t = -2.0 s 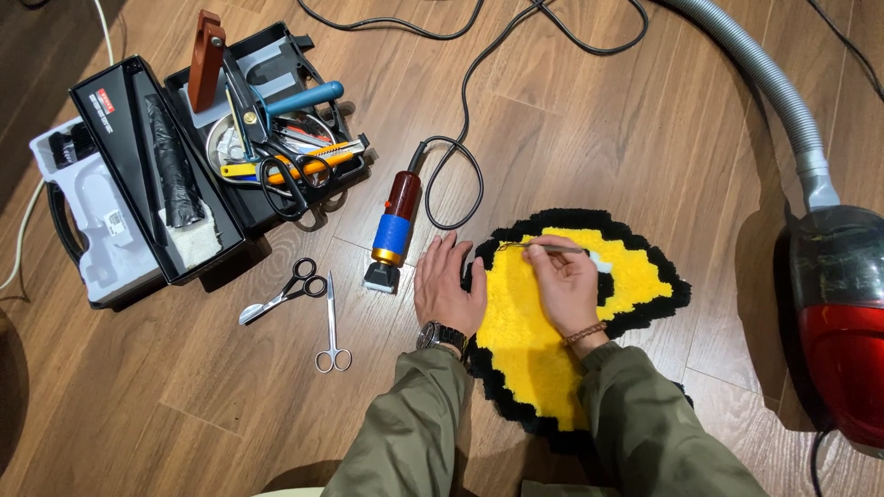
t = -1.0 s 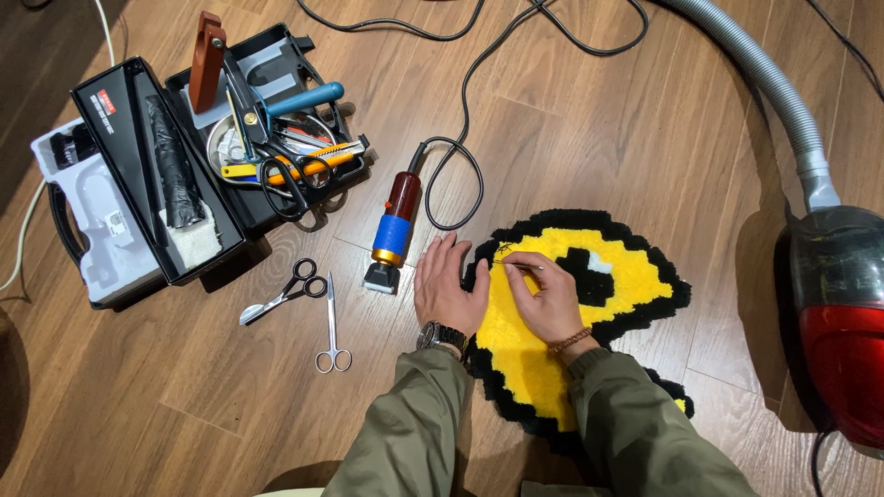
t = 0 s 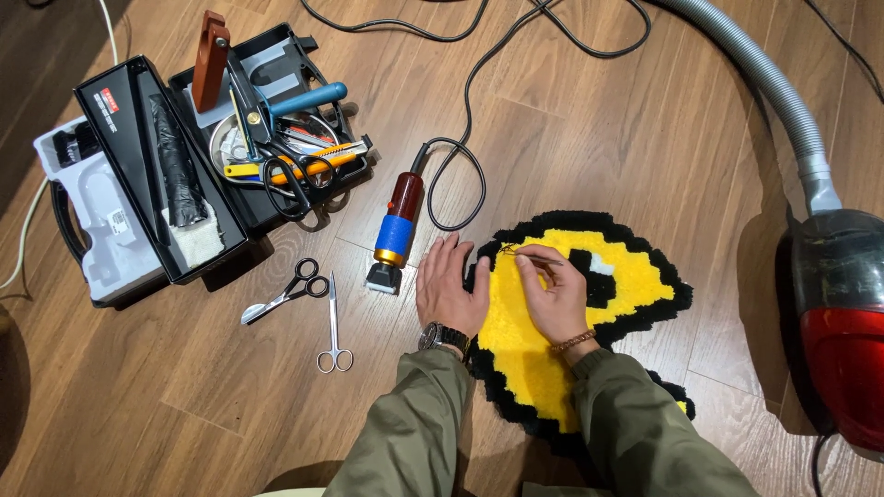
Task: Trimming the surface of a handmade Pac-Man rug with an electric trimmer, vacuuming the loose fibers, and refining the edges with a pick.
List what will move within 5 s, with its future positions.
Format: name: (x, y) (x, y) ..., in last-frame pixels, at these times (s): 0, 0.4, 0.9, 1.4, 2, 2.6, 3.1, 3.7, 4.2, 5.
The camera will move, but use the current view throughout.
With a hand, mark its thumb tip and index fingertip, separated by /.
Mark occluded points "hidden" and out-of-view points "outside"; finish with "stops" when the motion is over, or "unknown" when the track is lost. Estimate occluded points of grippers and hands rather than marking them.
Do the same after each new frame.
thin metal tweezer pick: (532, 255) (542, 252) (553, 243) (589, 230) (560, 237) (546, 265) (562, 256) (566, 263) (532, 260) (513, 260)
left hand: (485, 261)/(472, 246) (479, 260)/(477, 249) (471, 260)/(474, 250) (492, 282)/(499, 250) (490, 286)/(499, 250) (495, 289)/(493, 242) (490, 284)/(483, 250) (474, 259)/(465, 257) (480, 257)/(471, 260) (480, 257)/(473, 260)
right hand: (522, 260)/(517, 253) (553, 248)/(535, 260) (523, 243)/(549, 258) (583, 220)/(563, 248) (551, 229)/(528, 249) (517, 274)/(542, 285) (530, 259)/(564, 283) (569, 247)/(545, 262) (516, 264)/(515, 253) (506, 267)/(499, 261)

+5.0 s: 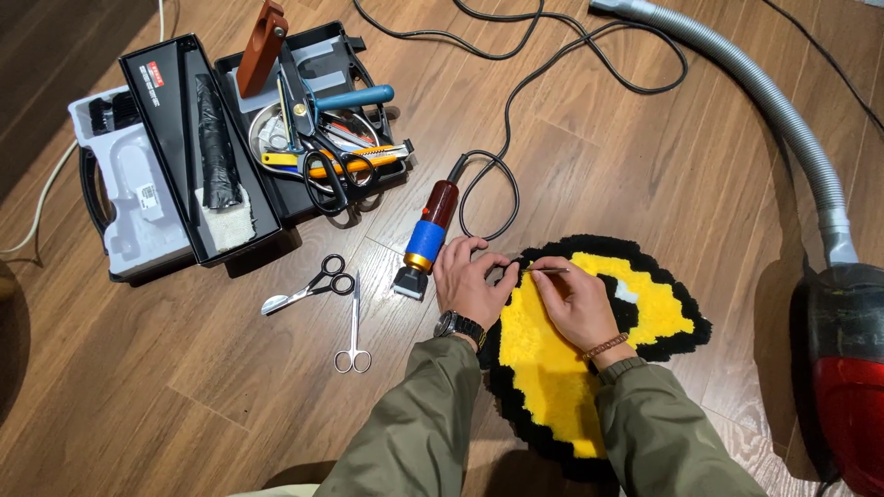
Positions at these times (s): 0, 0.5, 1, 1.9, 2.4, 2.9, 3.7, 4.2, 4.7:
thin metal tweezer pick: (548, 269) (547, 263) (564, 260) (562, 260) (591, 257) (569, 259) (556, 267) (558, 260) (546, 278)
left hand: (513, 264)/(503, 267) (512, 264)/(503, 267) (513, 264)/(504, 267) (514, 263)/(503, 267) (528, 269)/(505, 265) (526, 270)/(501, 266) (543, 302)/(509, 259) stops
right hand: (540, 276)/(534, 269) (541, 272)/(534, 264) (554, 265)/(551, 256) (548, 268)/(543, 259) (583, 262)/(581, 259) (559, 262)/(552, 256) (561, 264)/(557, 287) (562, 255)/(538, 259) (546, 275)/(546, 295)

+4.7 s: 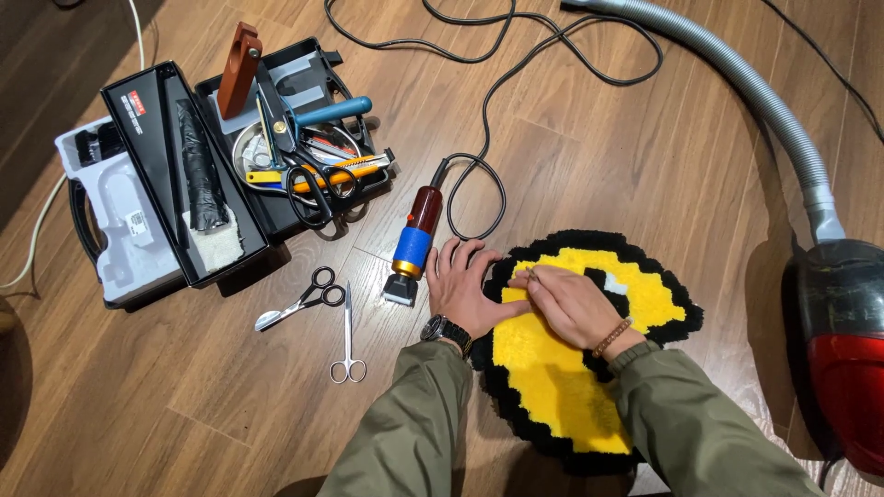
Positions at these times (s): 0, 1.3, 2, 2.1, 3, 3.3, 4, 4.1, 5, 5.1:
yellow and black Pac-Man rug: (579, 348) (579, 348) (579, 348) (579, 348) (576, 359) (572, 352) (552, 331) (553, 331) (552, 371) (552, 371)
thin metal tweezer pick: (530, 279) (660, 262) (634, 283) (624, 293) (627, 343) (643, 340) (764, 388) (775, 391) (696, 360) (677, 350)
left hand: (533, 305)/(499, 261) (488, 280)/(495, 261) (464, 296)/(461, 291) (467, 304)/(464, 301) (497, 344)/(467, 343) (477, 334)/(460, 333) (473, 341)/(455, 337) (475, 341)/(455, 332) (550, 399)/(530, 358) (604, 431)/(582, 383)
right hand: (529, 276)/(531, 296) (611, 263)/(650, 270) (591, 298)/(625, 301) (581, 304)/(619, 309) (639, 325)/(616, 347) (653, 328)/(628, 338) (792, 384)/(768, 382) (800, 390)/(777, 386) (680, 371)/(678, 358) (665, 363)/(663, 350)

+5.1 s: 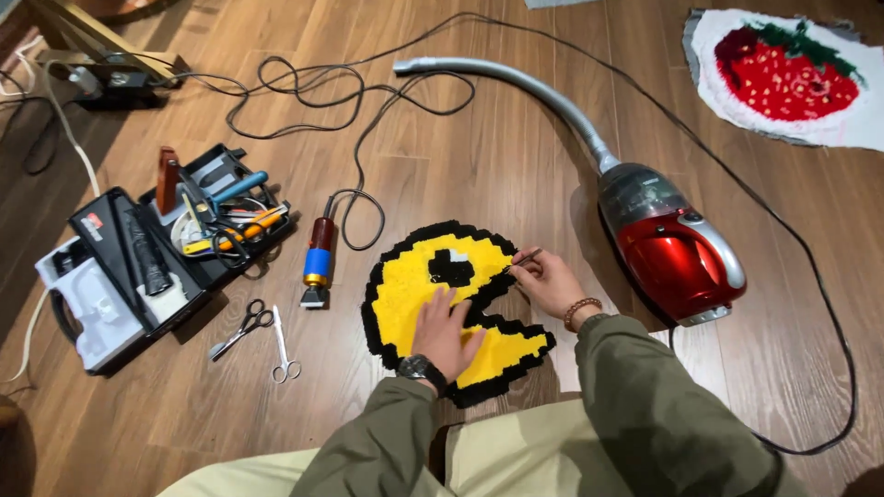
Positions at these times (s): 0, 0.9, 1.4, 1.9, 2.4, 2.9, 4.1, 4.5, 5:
yellow and black Pac-Man rug: (450, 311) (450, 311) (450, 311) (448, 301) (459, 263) stops
thin metal tweezer pick: (522, 260) (517, 250) (523, 249) (520, 250) (507, 268) (502, 276) (505, 266) (499, 275) (501, 257)
left hand: (481, 328)/(465, 303) (506, 307)/(479, 272) (494, 320)/(470, 281) (490, 337)/(441, 287) (489, 290)/(453, 245) (483, 286)/(454, 245) (482, 291)/(481, 270) (487, 290)/(482, 269) (489, 291)/(482, 275)
right hand: (516, 271)/(515, 264) (507, 256)/(502, 248) (516, 253)/(511, 247) (514, 257)/(510, 249) (499, 273)/(494, 265) (498, 281)/(490, 274) (499, 272)/(495, 268) (495, 278)/(488, 274) (488, 264)/(482, 257)

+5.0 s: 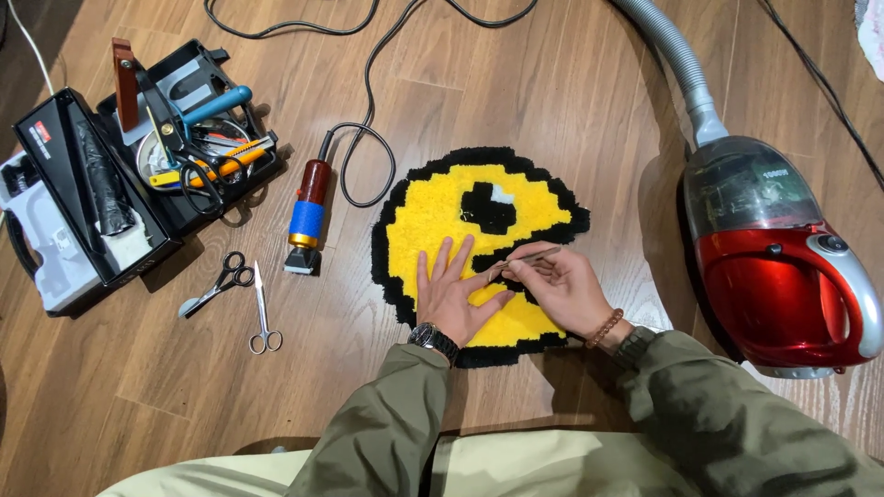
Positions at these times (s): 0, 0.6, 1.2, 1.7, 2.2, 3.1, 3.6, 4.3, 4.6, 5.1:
thin metal tweezer pick: (530, 258) (523, 278) (521, 280) (524, 281) (524, 274) (525, 281) (525, 279) (525, 282) (521, 278) (539, 258)
right hand: (513, 266)/(506, 256) (519, 280)/(508, 270) (519, 284)/(509, 275) (520, 286)/(512, 275) (522, 281)/(511, 270) (521, 288)/(509, 278) (521, 286)/(511, 275) (521, 290)/(511, 279) (521, 284)/(509, 275) (528, 268)/(521, 259)

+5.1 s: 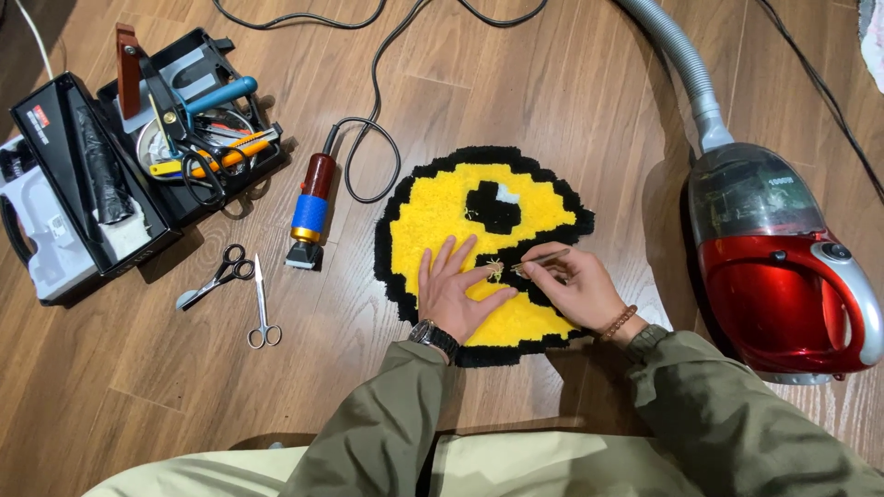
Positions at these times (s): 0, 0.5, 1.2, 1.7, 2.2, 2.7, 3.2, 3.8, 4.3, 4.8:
thin metal tweezer pick: (541, 258) (558, 248) (557, 259) (552, 285) (550, 289) (561, 275) (551, 288) (550, 288) (554, 275) (568, 263)
left hand: (515, 293)/(503, 265) (479, 230)/(456, 234) (459, 231)/(458, 214) (537, 297)/(521, 277) (537, 300)/(522, 275) (542, 301)/(523, 275) (540, 302)/(521, 276) (538, 299)/(520, 275) (538, 300)/(518, 278) (470, 247)/(470, 234)
right hand: (531, 268)/(524, 258) (540, 255)/(535, 247) (543, 272)/(537, 263) (548, 291)/(538, 281) (545, 295)/(535, 286) (550, 281)/(537, 275) (545, 295)/(536, 286) (546, 295)/(535, 286) (547, 283)/(536, 271) (552, 271)/(546, 261)

